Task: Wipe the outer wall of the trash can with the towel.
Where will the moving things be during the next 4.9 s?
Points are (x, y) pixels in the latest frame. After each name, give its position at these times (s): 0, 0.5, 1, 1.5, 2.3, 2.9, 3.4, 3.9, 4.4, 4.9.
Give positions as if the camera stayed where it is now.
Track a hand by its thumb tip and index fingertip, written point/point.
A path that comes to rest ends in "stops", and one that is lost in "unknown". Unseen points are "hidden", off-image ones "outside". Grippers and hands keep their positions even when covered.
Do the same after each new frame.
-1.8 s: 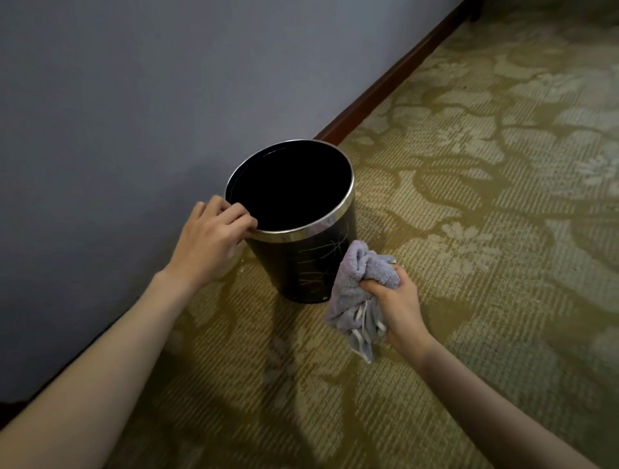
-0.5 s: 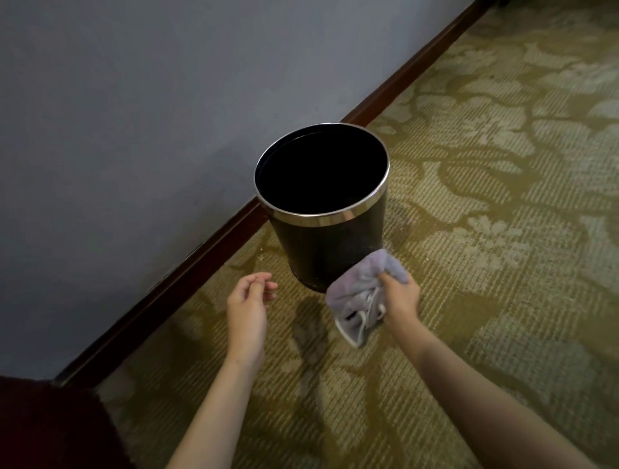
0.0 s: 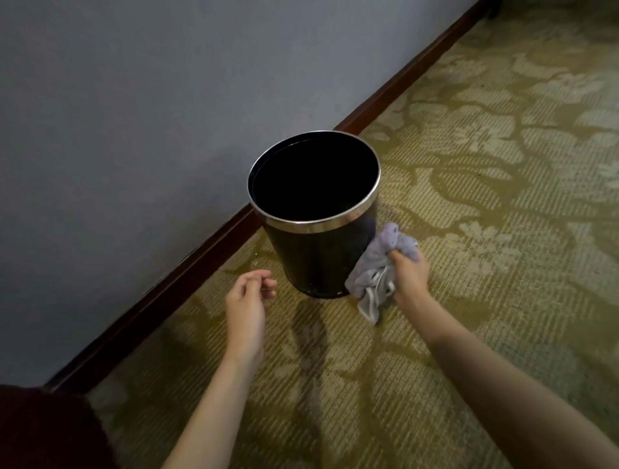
purple-gray towel: (377, 269) (297, 301) (352, 296) (376, 253) (325, 261) (386, 253) (423, 268) (420, 277) (387, 286) (370, 254)
black trash can with silver rim: (316, 213) (316, 213) (316, 213) (316, 213) (316, 213) (316, 213) (338, 209) (341, 209) (329, 211) (325, 211)
left hand: (253, 275)/(270, 272) (235, 283)/(252, 278) (236, 289)/(253, 283) (258, 281)/(274, 276) (247, 286)/(265, 284) (308, 239)/(321, 238) (375, 191)/(371, 184) (360, 208)/(362, 205) (264, 213)/(269, 210) (255, 259)/(257, 249)
right hand: (385, 254)/(389, 245) (302, 286)/(308, 275) (368, 280)/(371, 275) (380, 240)/(385, 235) (341, 241)/(345, 229) (394, 231)/(395, 222) (428, 246)/(432, 232) (429, 256)/(427, 244) (392, 268)/(391, 253) (365, 242)/(372, 231)

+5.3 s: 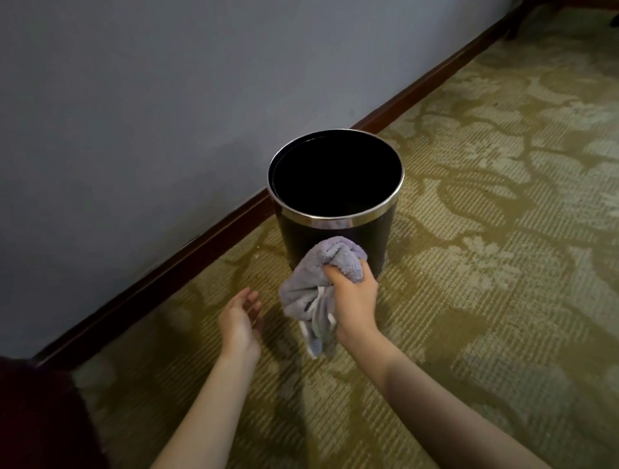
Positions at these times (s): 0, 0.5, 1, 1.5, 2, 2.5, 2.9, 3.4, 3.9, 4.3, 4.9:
purple-gray towel: (318, 284) (278, 268) (370, 269) (353, 299) (302, 285) (285, 290) (357, 259) (358, 299) (394, 253) (394, 258) (401, 267)
left hand: (245, 297)/(250, 287) (222, 314)/(224, 305) (255, 303)/(258, 292) (252, 309)/(259, 298) (231, 316)/(235, 307) (220, 318)/(224, 308) (250, 303)/(254, 293) (262, 301)/(269, 290) (283, 289)/(295, 280) (330, 241)/(345, 239) (413, 187)/(397, 171)
right hand: (325, 267)/(333, 254) (295, 253)/(287, 257) (394, 250)/(384, 251) (369, 283)/(373, 283) (316, 272)/(310, 280) (299, 278)/(294, 278) (371, 235)/(359, 232) (363, 284)/(372, 277) (398, 235)/(402, 231) (398, 237)/(403, 226) (400, 259)/(399, 258)

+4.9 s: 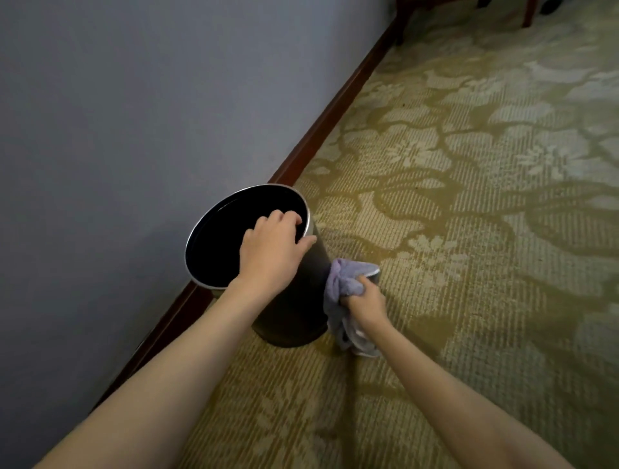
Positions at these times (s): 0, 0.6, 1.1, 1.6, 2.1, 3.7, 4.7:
purple-gray towel: (347, 298) (355, 272) (357, 289) (319, 299) (337, 320) (356, 298) (307, 347)
black trash can with silver rim: (261, 265) (261, 265) (262, 268) (255, 273) (252, 275) (262, 269) (269, 264)
left hand: (314, 230)/(298, 218) (312, 223)/(297, 235) (277, 284)/(264, 282) (241, 287)/(228, 277) (218, 266)/(227, 263) (262, 290)/(258, 286) (175, 334)/(175, 316)
right hand: (344, 290)/(342, 290) (352, 262)/(353, 247) (354, 284)/(352, 269) (311, 291)/(319, 287) (319, 343)/(315, 328) (355, 285)/(356, 272) (288, 345)/(304, 337)

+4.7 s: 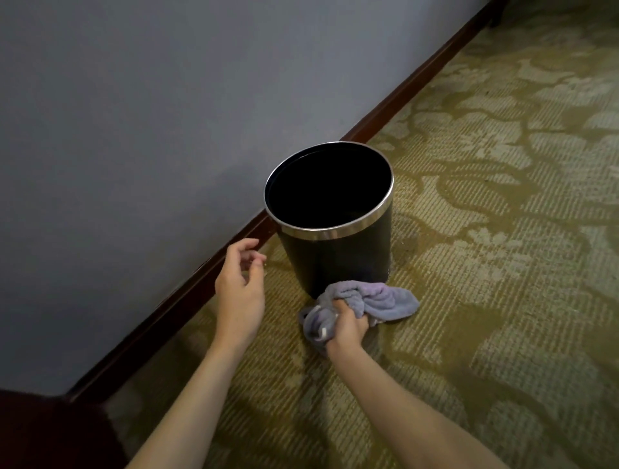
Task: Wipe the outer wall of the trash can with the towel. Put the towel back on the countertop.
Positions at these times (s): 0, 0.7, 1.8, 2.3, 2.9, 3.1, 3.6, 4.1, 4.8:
purple-gray towel: (352, 307) (364, 275) (364, 305) (431, 219) hidden hidden hidden hidden hidden
left hand: (257, 257)/(261, 240) (259, 261)/(265, 250) (309, 247)/(321, 240) (292, 209)/(309, 206) unknown
right hand: (336, 300)/(349, 297) (358, 258)/(362, 247) (360, 302)/(357, 296) (433, 211)/(433, 190) unknown

